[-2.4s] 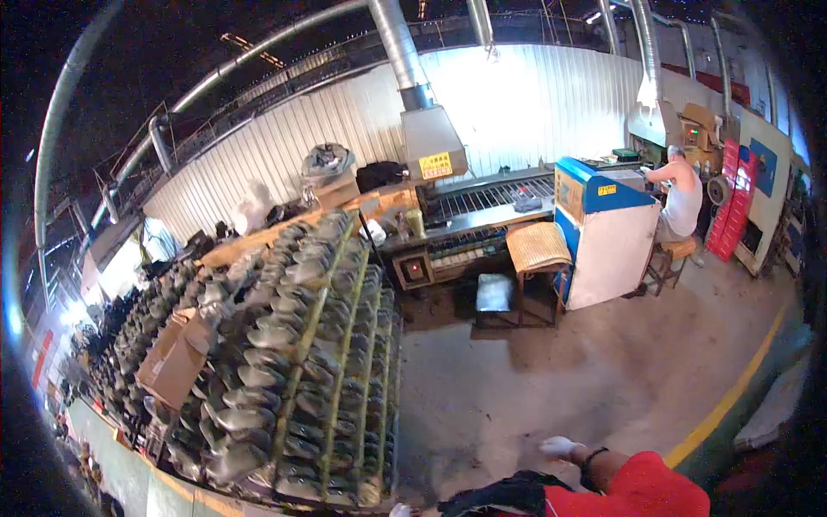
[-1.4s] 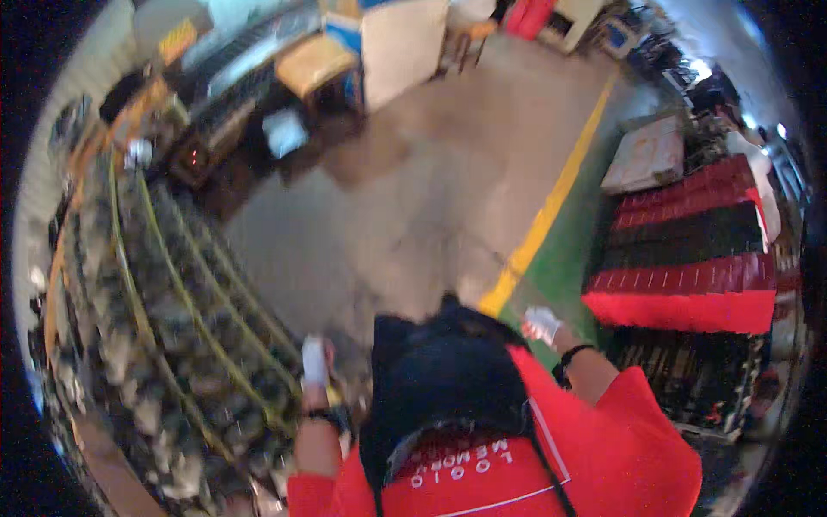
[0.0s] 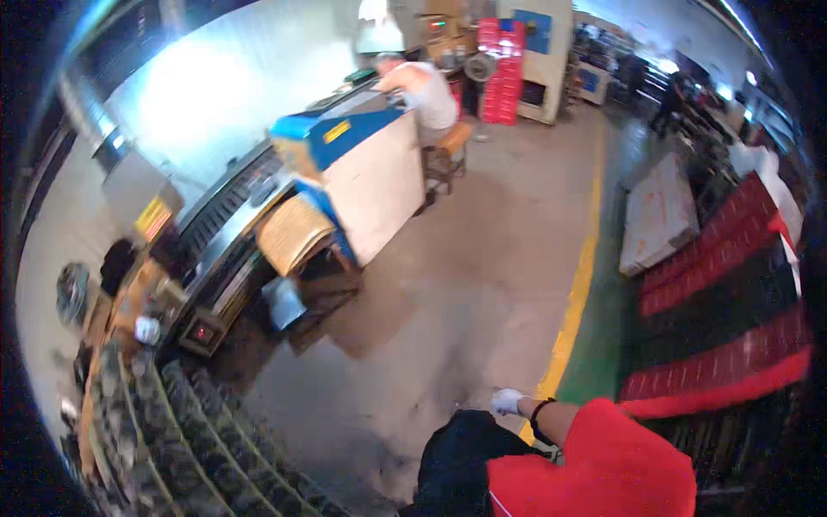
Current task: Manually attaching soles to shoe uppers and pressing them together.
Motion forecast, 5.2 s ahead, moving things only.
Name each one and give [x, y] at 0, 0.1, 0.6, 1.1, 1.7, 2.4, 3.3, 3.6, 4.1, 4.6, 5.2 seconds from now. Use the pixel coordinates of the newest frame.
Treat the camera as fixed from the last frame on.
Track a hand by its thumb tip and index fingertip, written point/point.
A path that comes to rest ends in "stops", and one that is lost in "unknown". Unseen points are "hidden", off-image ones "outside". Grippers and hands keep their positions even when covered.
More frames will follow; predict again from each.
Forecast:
left hand: [375, 459]/[378, 464] [386, 460]/[386, 464] [361, 465]/[359, 463] [338, 443]/[338, 440] [343, 452]/[343, 449] [375, 467]/[374, 465] [320, 441]/[318, 440] [298, 403]/[300, 405] [356, 465]/[357, 467] [365, 464]/[365, 460] [372, 481]/[379, 487]
right hand: [494, 407]/[499, 410] [529, 396]/[534, 401] [503, 409]/[505, 416] [484, 416]/[486, 425] [480, 427]/[483, 439] [445, 381]/[449, 382] [475, 387]/[478, 395] [477, 399]/[478, 407] [499, 430]/[500, 438] [452, 347]/[452, 354] [492, 378]/[492, 383]

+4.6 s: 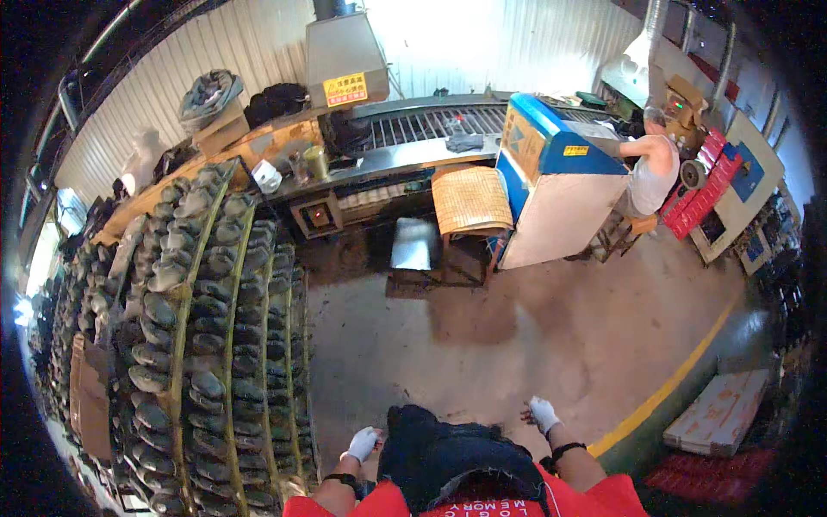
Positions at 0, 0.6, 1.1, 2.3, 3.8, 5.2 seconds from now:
left hand: [380, 439]/[381, 434] [373, 456]/[373, 464] [376, 406]/[378, 409] [373, 443]/[372, 445] [395, 411]/[397, 406] [378, 443]/[378, 446]
right hand: [528, 399]/[522, 404] [534, 446]/[530, 450] [521, 443]/[515, 447] [517, 437]/[512, 444] [508, 442]/[504, 449] [520, 445]/[518, 450]

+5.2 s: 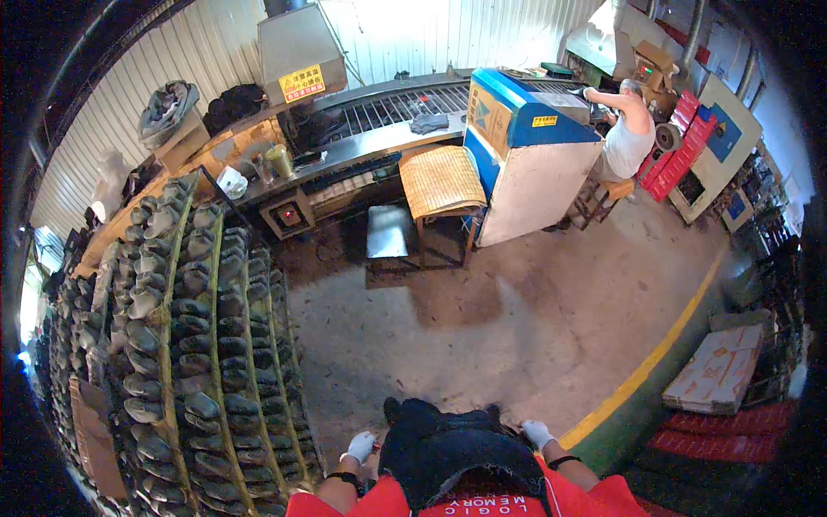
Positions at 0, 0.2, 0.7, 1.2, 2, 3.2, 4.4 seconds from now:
left hand: [377, 437]/[378, 440] [379, 435]/[379, 438] [376, 431]/[374, 436] [377, 432]/[378, 438] [377, 437]/[377, 440] [346, 423]/[348, 426] [347, 409]/[351, 407]
right hand: [519, 424]/[517, 430] [516, 430]/[520, 431] [519, 433]/[517, 436] [520, 430]/[516, 435] [520, 439]/[520, 440] [506, 438]/[506, 440] [483, 324]/[483, 331]

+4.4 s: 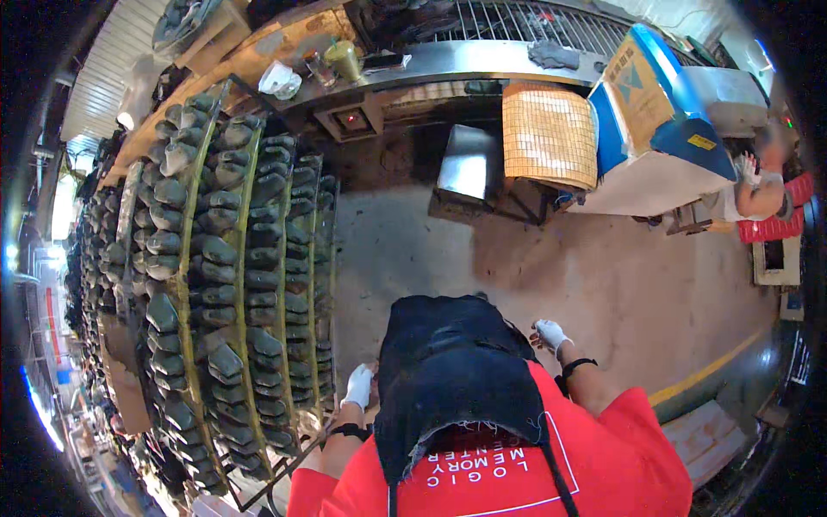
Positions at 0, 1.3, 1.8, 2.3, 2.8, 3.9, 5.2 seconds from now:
left hand: [371, 366]/[375, 364] [354, 273]/[356, 274] [365, 258]/[365, 258] [360, 156]/[358, 156] [373, 257]/[370, 257] [334, 130]/[349, 114] [316, 165]/[321, 97]
right hand: [534, 324]/[531, 328] [504, 286]/[502, 293] [523, 279]/[525, 281] [513, 240]/[513, 250] [505, 288]/[510, 288] [516, 299]/[518, 301] [516, 286]/[516, 291]

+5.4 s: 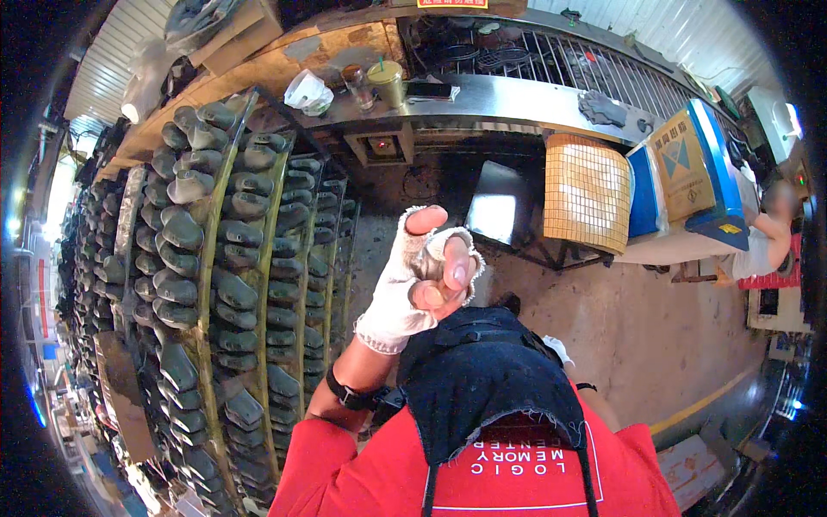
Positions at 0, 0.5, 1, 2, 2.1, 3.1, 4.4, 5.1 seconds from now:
left hand: [439, 310]/[438, 205] [417, 279]/[430, 226] [442, 295]/[443, 219] [456, 312]/[447, 213] [454, 312]/[445, 213] [457, 310]/[450, 205] [434, 292]/[434, 190] [426, 281]/[433, 169]

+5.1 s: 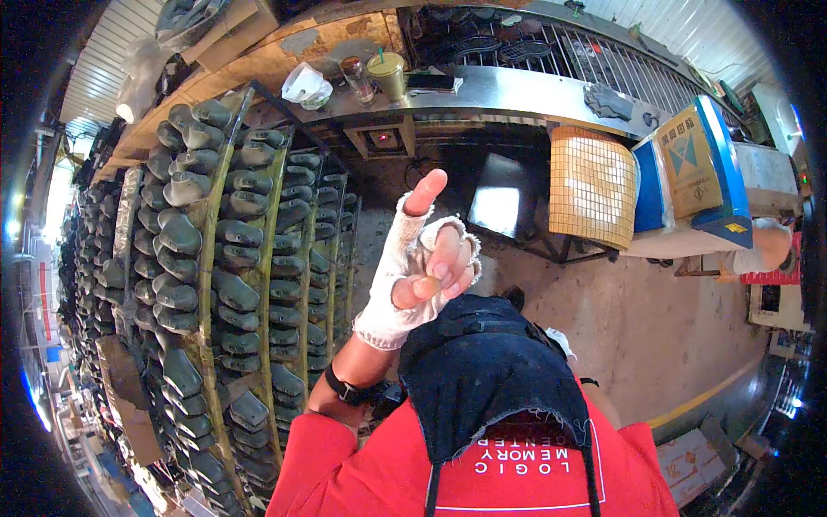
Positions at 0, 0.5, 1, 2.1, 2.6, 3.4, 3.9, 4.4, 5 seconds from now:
left hand: [430, 291]/[439, 167] [438, 299]/[442, 176] [388, 266]/[412, 265] [436, 298]/[441, 232] [442, 309]/[435, 242] [427, 298]/[431, 241] [433, 306]/[437, 250] [445, 312]/[438, 258] [449, 330]/[429, 265]

